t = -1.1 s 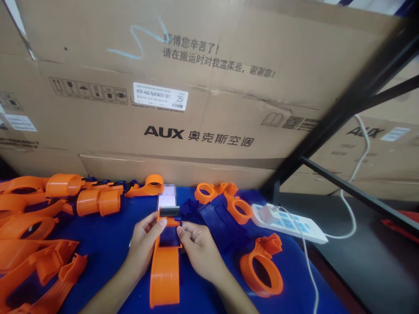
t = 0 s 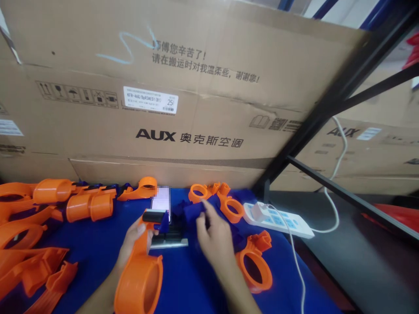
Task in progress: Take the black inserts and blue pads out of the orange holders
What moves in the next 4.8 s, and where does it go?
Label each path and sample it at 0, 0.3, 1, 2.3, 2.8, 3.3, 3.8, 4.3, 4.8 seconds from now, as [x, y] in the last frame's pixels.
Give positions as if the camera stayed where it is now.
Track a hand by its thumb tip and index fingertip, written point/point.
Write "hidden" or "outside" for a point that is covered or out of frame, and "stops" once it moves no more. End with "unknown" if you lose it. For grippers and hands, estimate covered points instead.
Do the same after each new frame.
orange tape holder: [139, 270] [152, 284] [156, 278] [150, 275] [146, 284] [150, 278] [156, 280] [158, 284] [134, 263]
blue plastic pad: [195, 212] [217, 211] [214, 209] [214, 209] [214, 209] [214, 209] hidden hidden hidden
small blue end clip: [165, 222] [169, 236] [170, 231] [168, 226] [170, 229] [189, 213] [185, 210] hidden hidden
black roller insert: [153, 216] [156, 236] [159, 231] hidden hidden [159, 225] [160, 229] [166, 231] [183, 215]
left hand: [148, 219]/[152, 221] [156, 221]/[158, 225] [156, 217]/[156, 224] [162, 218]/[163, 229] [164, 224]/[167, 236] [160, 223]/[164, 226] [164, 226]/[167, 228] [162, 225]/[167, 220] [136, 214]/[143, 210]
right hand: [203, 214]/[200, 199] [232, 209]/[227, 197] [173, 243]/[172, 212] [171, 239]/[169, 212] [176, 239]/[168, 218] [187, 218]/[185, 217] [189, 216]/[184, 215] [171, 235]/[166, 225] [187, 220]/[184, 213]

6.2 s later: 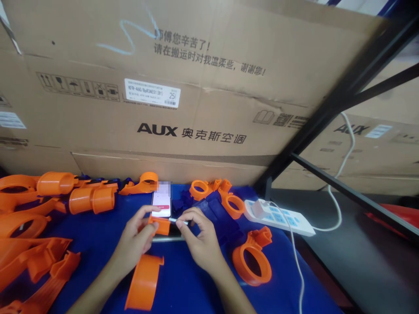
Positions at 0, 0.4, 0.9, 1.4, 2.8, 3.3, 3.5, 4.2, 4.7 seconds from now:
orange tape holder: [145, 270] [131, 252] [138, 258] [139, 260] [97, 295] [98, 296] [97, 295] [84, 219] [85, 209]
orange tape holder: [103, 199] [103, 199] [103, 199] [103, 199] [103, 199] [103, 198] [100, 203] [66, 189] [59, 187]
orange tape holder: [81, 200] [81, 200] [81, 200] [81, 200] [81, 200] [74, 195] [70, 193] [54, 183] [47, 181]
small metal blade: [177, 221] [161, 238] hidden hidden hidden hidden hidden hidden hidden
left hand: [157, 219]/[158, 210] [131, 207]/[136, 201] [138, 210]/[143, 204] [140, 211]/[144, 205] unknown
right hand: [181, 219]/[180, 223] [172, 239]/[169, 240] [173, 238]/[170, 236] [175, 236]/[172, 240] outside/[106, 279] [119, 311]/[106, 279] [118, 311]/[105, 278] [92, 255]/[91, 223] outside

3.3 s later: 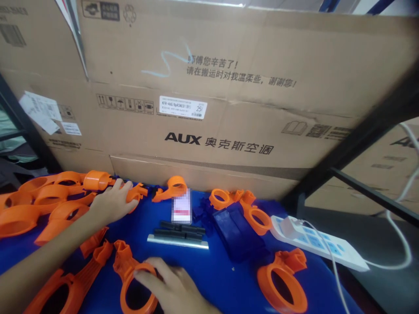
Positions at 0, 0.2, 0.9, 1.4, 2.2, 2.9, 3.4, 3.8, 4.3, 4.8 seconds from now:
orange tape holder: [134, 282] [134, 280] [127, 213] [129, 204] [132, 192] stops
orange tape holder: [174, 188] [174, 188] [174, 188] [174, 188] [173, 189] [192, 183] [205, 194] [203, 206] [188, 228] [180, 243]
orange tape holder: [132, 197] [130, 202] [112, 187] [109, 184] hidden hidden [114, 255] stops
orange tape holder: [113, 192] [111, 190] [104, 181] [101, 178] hidden hidden [97, 244] [92, 250] stops
blue plastic pad: hidden hidden hidden hidden hidden hidden hidden hidden [185, 209] [183, 223]
small blue end clip: hidden hidden hidden hidden hidden hidden hidden hidden [188, 196] [193, 208]
black roller insert: hidden [159, 201] [159, 201] [159, 201] [159, 201] hidden hidden hidden [176, 194] [182, 206]
left hand: [133, 197]/[132, 188] [128, 195]/[131, 188] [107, 174]/[114, 168] [103, 171]/[111, 167] unknown
right hand: [143, 305]/[133, 271] [143, 305]/[133, 270] [123, 247]/[123, 218] [45, 312]/[53, 272] [186, 185]/[180, 173] [207, 175]/[201, 164] [223, 183]/[216, 172] [219, 196]/[213, 186] [210, 243]/[201, 216] [189, 220]/[191, 226]

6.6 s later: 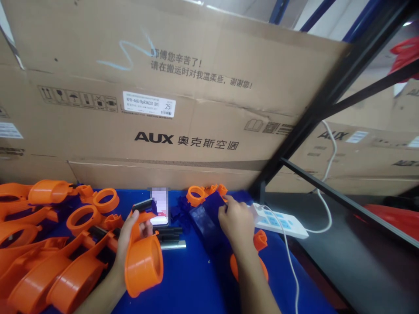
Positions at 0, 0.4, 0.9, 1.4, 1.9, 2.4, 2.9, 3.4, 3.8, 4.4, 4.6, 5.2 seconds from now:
orange tape holder: [142, 257] [150, 264] [158, 267] [159, 269] [146, 275] [157, 274] [141, 282] [153, 278] [156, 278] [126, 269] [110, 275] [116, 276]
small blue end clip: [154, 208] [165, 212] [170, 220] [170, 221] [163, 220] [168, 224] [185, 222] [192, 209] hidden hidden hidden hidden
black roller insert: [143, 205] [153, 211] [158, 220] [158, 221] [159, 221] [159, 222] [162, 227] [160, 223] [163, 224] [181, 213] [167, 239] hidden
left hand: [140, 211]/[142, 216] [151, 215]/[151, 218] [163, 219]/[162, 218] [164, 219]/[163, 225] [159, 211]/[151, 241] [159, 215]/[162, 223] [161, 218]/[165, 226] [160, 215]/[162, 223] [161, 216]/[166, 221] [117, 207]/[132, 206] [104, 215]/[119, 210] [105, 215]/[117, 213]
right hand: [227, 205]/[225, 197] [206, 201]/[201, 196] [170, 229]/[168, 207] [170, 230]/[165, 209] [168, 232]/[163, 210] [168, 232]/[165, 210] [179, 222]/[170, 230] [193, 206]/[190, 201] [169, 231]/[163, 216] [183, 217]/[181, 213] [163, 241]/[162, 236] [150, 252]/[152, 243]

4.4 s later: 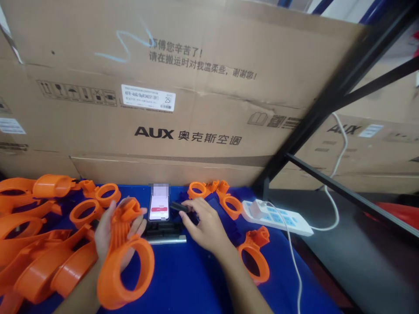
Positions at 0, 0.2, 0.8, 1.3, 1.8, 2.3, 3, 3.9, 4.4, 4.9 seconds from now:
orange tape holder: [125, 261] [110, 266] [115, 267] [145, 272] [146, 274] [98, 256] [90, 257] [141, 262] [159, 213] [118, 192]
black roller insert: [181, 208] [167, 233] hidden hidden hidden hidden hidden hidden hidden hidden
small metal blade: hidden hidden hidden [159, 212] [168, 220] [173, 214] hidden hidden hidden hidden
left hand: [117, 201]/[132, 201] [104, 208]/[118, 204] [105, 209]/[117, 206] [147, 207]/[158, 211] [158, 213]/[158, 216] [96, 199]/[108, 199] [95, 199]/[103, 203] [132, 203]/[145, 207] [160, 222]/[160, 201] [119, 198]/[119, 190]
right hand: [183, 212]/[181, 208] [162, 235]/[162, 230] [150, 245]/[153, 237] [171, 221]/[167, 213] [170, 217]/[171, 222] [178, 216]/[175, 216] [140, 260]/[143, 260] [154, 244]/[154, 216] [153, 242]/[165, 199] [181, 221]/[173, 207]

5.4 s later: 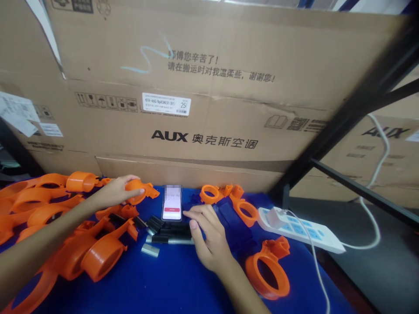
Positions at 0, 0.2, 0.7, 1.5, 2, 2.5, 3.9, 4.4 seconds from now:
orange tape holder: [105, 255] [105, 255] [110, 255] [167, 243] [177, 233] [163, 229] [150, 257] [145, 247]
blue plastic pad: hidden hidden hidden [176, 228] [176, 235] [168, 242] [172, 229] [225, 205]
left hand: [141, 190]/[141, 179] [141, 192]/[137, 182] [124, 253]/[128, 228] [165, 254]/[165, 220] [160, 210]/[171, 203] [163, 224]/[172, 216] [161, 207]/[170, 208] [151, 202]/[160, 211]
right hand: [194, 221]/[183, 213] [193, 221]/[182, 215] [190, 224]/[180, 218] [183, 221]/[182, 203] [176, 223]/[173, 213] [169, 228]/[169, 224] [177, 220]/[177, 226] [234, 195]/[232, 187]

